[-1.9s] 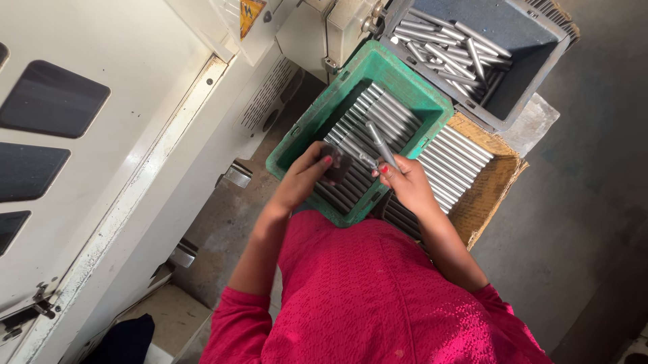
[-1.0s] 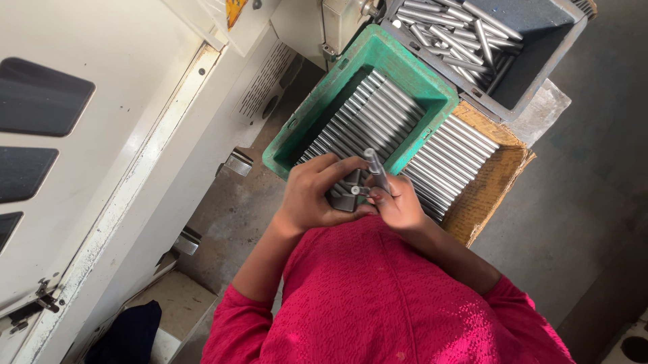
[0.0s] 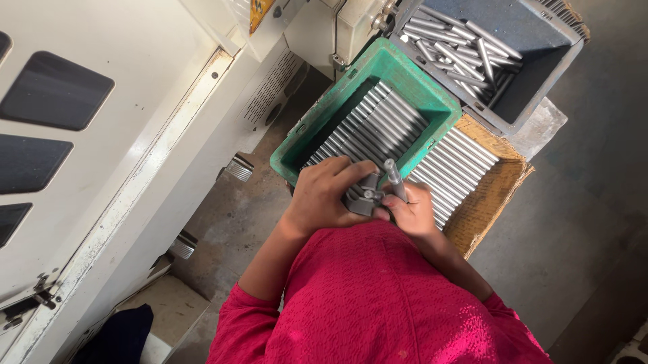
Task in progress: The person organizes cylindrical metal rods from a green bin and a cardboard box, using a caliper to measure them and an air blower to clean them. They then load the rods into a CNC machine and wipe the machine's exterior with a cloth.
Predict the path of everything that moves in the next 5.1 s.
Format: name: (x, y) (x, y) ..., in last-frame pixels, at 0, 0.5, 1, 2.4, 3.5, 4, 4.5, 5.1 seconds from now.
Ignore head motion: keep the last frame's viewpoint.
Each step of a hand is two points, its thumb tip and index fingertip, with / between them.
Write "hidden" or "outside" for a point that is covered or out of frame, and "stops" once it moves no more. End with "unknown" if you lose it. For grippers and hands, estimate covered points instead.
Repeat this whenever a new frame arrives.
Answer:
dark metal gauge block: (361, 195) (305, 180) (351, 216) (362, 190) (347, 182) (335, 174) (329, 168) (341, 151)
cylindrical steel rod: (373, 195) (429, 210) hidden hidden hidden hidden hidden hidden
cylindrical steel rod: (396, 181) (444, 195) (366, 214) hidden hidden hidden hidden hidden
left hand: (389, 220)/(374, 169) (341, 203)/(322, 144) (375, 251)/(374, 182) (375, 208)/(365, 173) (347, 196)/(349, 162) (340, 183)/(340, 157) (332, 164)/(329, 150) (277, 226)/(267, 217)
right hand: (387, 198)/(388, 202) (461, 215)/(430, 209) (377, 223)/(376, 215) (408, 115)/(401, 101) (376, 124)/(364, 103) (423, 213)/(423, 199) (460, 198)/(463, 185) (453, 180)/(475, 161)

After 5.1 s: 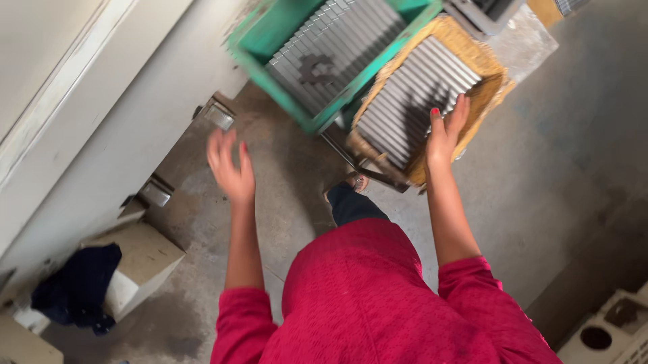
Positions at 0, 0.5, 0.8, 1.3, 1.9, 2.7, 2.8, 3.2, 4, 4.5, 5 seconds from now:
yellow cloth: hidden outside outside outside outside outside outside outside (99, 363) outside outside
left hand: (245, 147)/(234, 136) (208, 355)/(205, 352) outside outside outside outside outside outside (107, 356)/(112, 356) (4, 355)/outside outside
right hand: (434, 112)/(458, 94) (294, 246)/(283, 225) (240, 322)/(217, 317) outside outside outside outside outside (86, 335)/(74, 337) (7, 362)/outside outside

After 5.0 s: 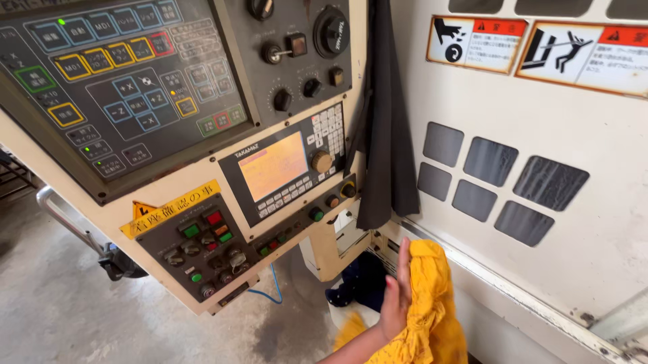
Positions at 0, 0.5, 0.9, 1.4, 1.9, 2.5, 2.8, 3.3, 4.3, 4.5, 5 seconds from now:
yellow cloth: (425, 308) (475, 331) (466, 343) outside outside outside outside outside (355, 258) stops
left hand: (393, 281)/(416, 252) outside/(470, 333) (440, 342)/(447, 330) outside (414, 338)/(449, 300) outside (427, 342)/(431, 307) outside outside outside (497, 297)/(507, 286)
right hand: (417, 304)/(411, 285) (452, 332)/(456, 311) (439, 360)/(445, 341) outside outside/(467, 352) outside outside outside (387, 322)/(390, 302) outside outside

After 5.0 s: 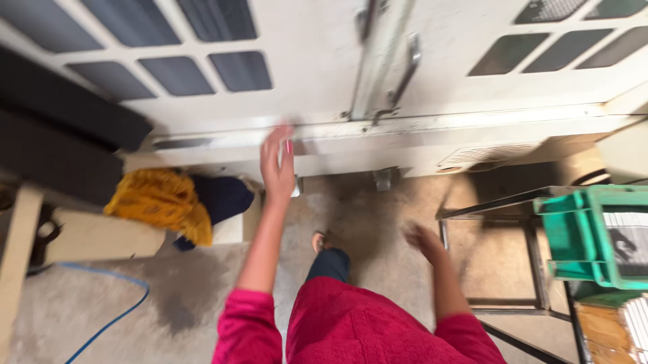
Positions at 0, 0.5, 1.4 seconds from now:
left hand: (287, 146)/(287, 131) (364, 35)/(374, 34) (368, 58)/(368, 46)
right hand: (413, 214)/(404, 208) (392, 99)/(378, 103) (383, 118)/(375, 122)

